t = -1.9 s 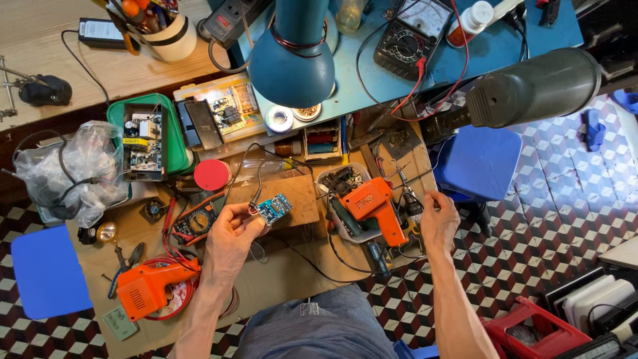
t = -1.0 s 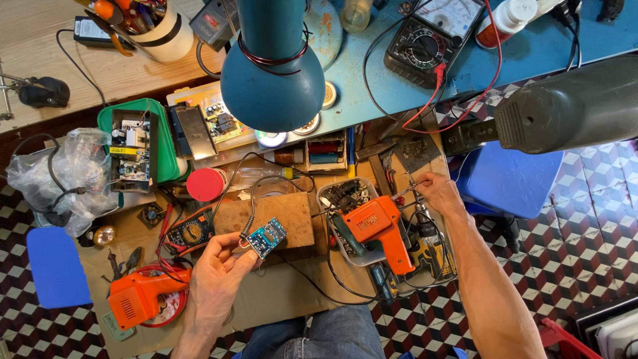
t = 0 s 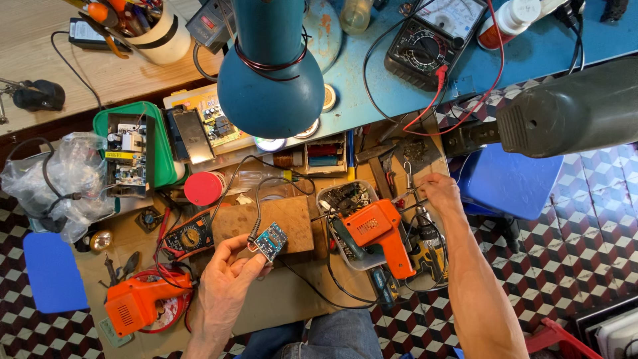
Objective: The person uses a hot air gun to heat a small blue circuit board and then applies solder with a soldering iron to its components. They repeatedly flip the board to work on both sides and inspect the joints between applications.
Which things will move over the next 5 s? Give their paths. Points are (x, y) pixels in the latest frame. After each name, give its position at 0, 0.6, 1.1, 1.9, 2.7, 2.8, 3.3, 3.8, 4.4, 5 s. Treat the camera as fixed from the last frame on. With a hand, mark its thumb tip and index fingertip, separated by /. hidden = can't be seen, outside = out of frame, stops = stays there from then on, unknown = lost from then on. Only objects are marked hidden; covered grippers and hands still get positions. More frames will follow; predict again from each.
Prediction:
small blue circuit board: (270, 241) (268, 245) (267, 246) (265, 247) (259, 254) (257, 255) (267, 250) (279, 241) (277, 231) (278, 226)
needle tool with silver cylindrical handle: (410, 178) (410, 178) (410, 178) (410, 178) (410, 178) (410, 178) (431, 188) (412, 243) (238, 305) (228, 270)
left hand: (258, 258)/(253, 241) (258, 260)/(252, 243) (257, 261)/(250, 244) (254, 262)/(247, 244) (244, 270)/(238, 251) (242, 271)/(237, 251) (257, 261)/(251, 242) (278, 254)/(273, 227) (295, 241)/(271, 220) (296, 238)/(273, 210)
right hand: (421, 184)/(420, 181) (408, 180)/(412, 190) (434, 174)/(432, 176) (413, 188)/(419, 186) (403, 176)/(416, 196) (400, 177)/(423, 194) (433, 175)/(432, 177) (453, 218)/(444, 223) (311, 248)/(314, 229) (289, 233)/(291, 216)

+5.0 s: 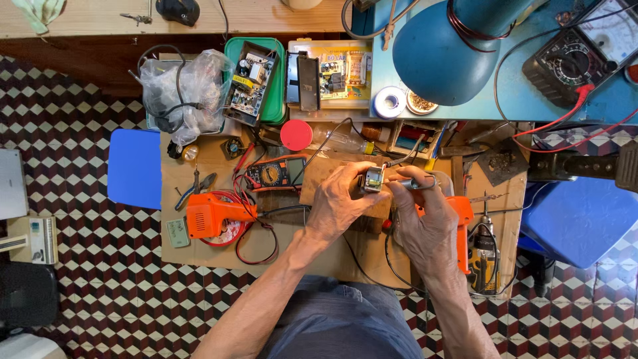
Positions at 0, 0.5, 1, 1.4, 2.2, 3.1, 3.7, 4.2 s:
small blue circuit board: (372, 181) (373, 179) (366, 175) (364, 176) (354, 205) (368, 199) (372, 191) (371, 189)
needle tool with silver cylindrical handle: (413, 183) (398, 174) (382, 173) (378, 165) (362, 144) (371, 121) (372, 121) (373, 129)
left hand: (387, 197)/(371, 165) (382, 196)/(375, 158) (373, 187)/(365, 160) (367, 183)/(365, 162) (360, 196)/(359, 174) (372, 179)/(375, 165) (370, 180)/(376, 159) (368, 177)/(376, 160)
right hand: (394, 187)/(401, 172) (383, 183)/(390, 165) (375, 181)/(380, 163) (372, 171)/(381, 157) (355, 156)/(372, 152) (364, 130)/(376, 137) (364, 124)/(373, 132) (454, 209)/(461, 203)

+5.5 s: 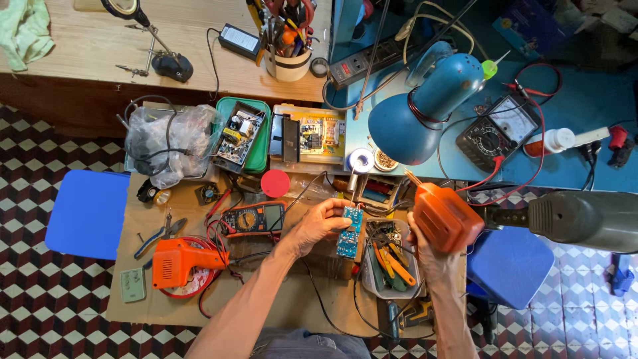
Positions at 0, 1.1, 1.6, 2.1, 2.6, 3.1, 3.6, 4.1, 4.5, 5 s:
orange soldering gun: (446, 217) (433, 202) (441, 201) (412, 266) (410, 265) (411, 263) (402, 260) stops
right hand: (417, 222)/(425, 216) (404, 209)/(414, 204) (412, 204)/(415, 209) (380, 272)/(380, 276) (380, 273)/(380, 272) (379, 270)/(379, 273) (371, 269)/(373, 267) (378, 269)/(383, 267) (378, 271)/(386, 263) (373, 269)/(374, 270)

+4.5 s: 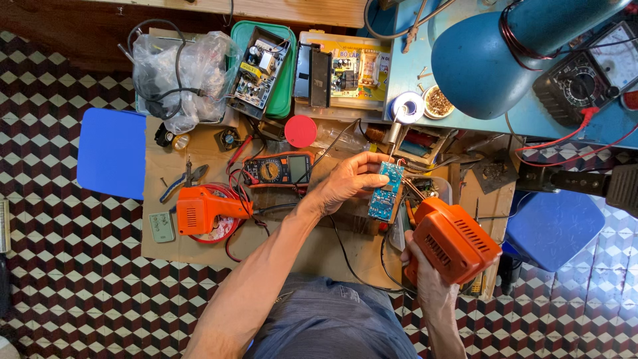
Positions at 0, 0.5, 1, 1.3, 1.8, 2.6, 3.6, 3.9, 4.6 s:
small blue circuit board: (385, 191) (385, 193) (385, 193) (384, 192) (383, 194) (401, 214) (397, 206) (396, 206) (384, 193)
orange soldering gun: (454, 241) (449, 237) (448, 238) (446, 236) (457, 246) (496, 287) (483, 281) stops
needle tool with silver cylindrical handle: (394, 133) (394, 134) (394, 134) (393, 133) (376, 134) hidden hidden hidden hidden
left hand: (384, 180)/(390, 161) (385, 180)/(391, 163) (383, 181)/(390, 161) (383, 179)/(389, 162) (382, 181)/(387, 160) (381, 220)/(395, 200) (381, 217)/(398, 194) (381, 218)/(397, 195) (382, 208)/(385, 189)
right hand: (411, 240)/(421, 231) (405, 237)/(405, 237) (406, 238)/(407, 234) (405, 237)/(408, 230) (412, 241)/(415, 238) (455, 263)/(459, 250) (450, 260)/(471, 248) (453, 258)/(471, 246) (445, 267)/(460, 255)

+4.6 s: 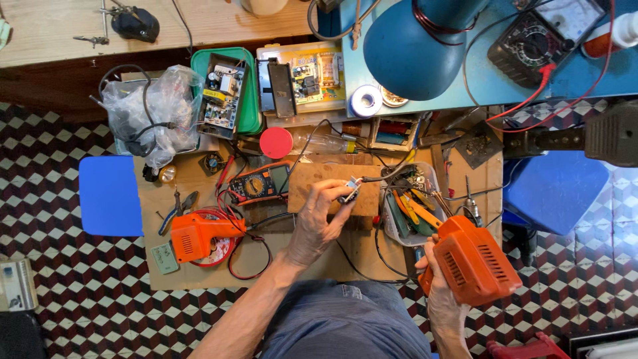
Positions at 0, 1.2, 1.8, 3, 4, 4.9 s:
small blue circuit board: (350, 191) (353, 201) (399, 191) (393, 189) (389, 193) (390, 202)
orange soldering gun: (473, 261) (433, 208) stops
needle tool with silver cylindrical handle: hidden hidden hidden (347, 178) (371, 186) (379, 187)
left hand: (352, 206)/(348, 188) (354, 217)/(349, 196) (343, 144)/(344, 141) (355, 186)/(356, 171) (379, 197)/(372, 179) (382, 199)/(379, 177)
right hand: (433, 252)/(446, 238) (351, 228)/(362, 194) (380, 202)/(396, 186) (382, 199)/(401, 169) (378, 200)/(391, 171) (378, 201)/(385, 182)

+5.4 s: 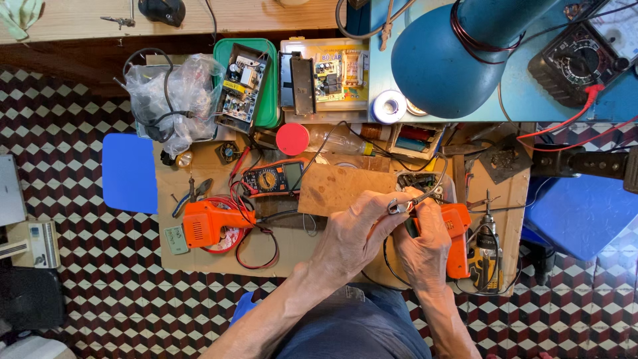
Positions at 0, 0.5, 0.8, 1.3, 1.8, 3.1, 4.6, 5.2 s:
small blue circuit board: (410, 218) (401, 220) (387, 214) (376, 191) (376, 177) stops
needle tool with silver cylindrical handle: (398, 208) (389, 189) (375, 167) (383, 131) (380, 125) (381, 133) stops
left hand: (402, 219)/(403, 198) (394, 203)/(392, 170) (380, 180)/(372, 153) (382, 142)/(382, 140) (384, 129)/(385, 130) (372, 172)/(372, 157) (375, 174)/(371, 155) (376, 172)/(379, 160)
right hand: (398, 215)/(408, 195) (392, 221)/(404, 200) (380, 226)/(394, 201) (367, 205)/(386, 209) (365, 190)/(384, 194) (361, 182)/(382, 189) (367, 183)/(387, 190) (367, 189)/(391, 190)

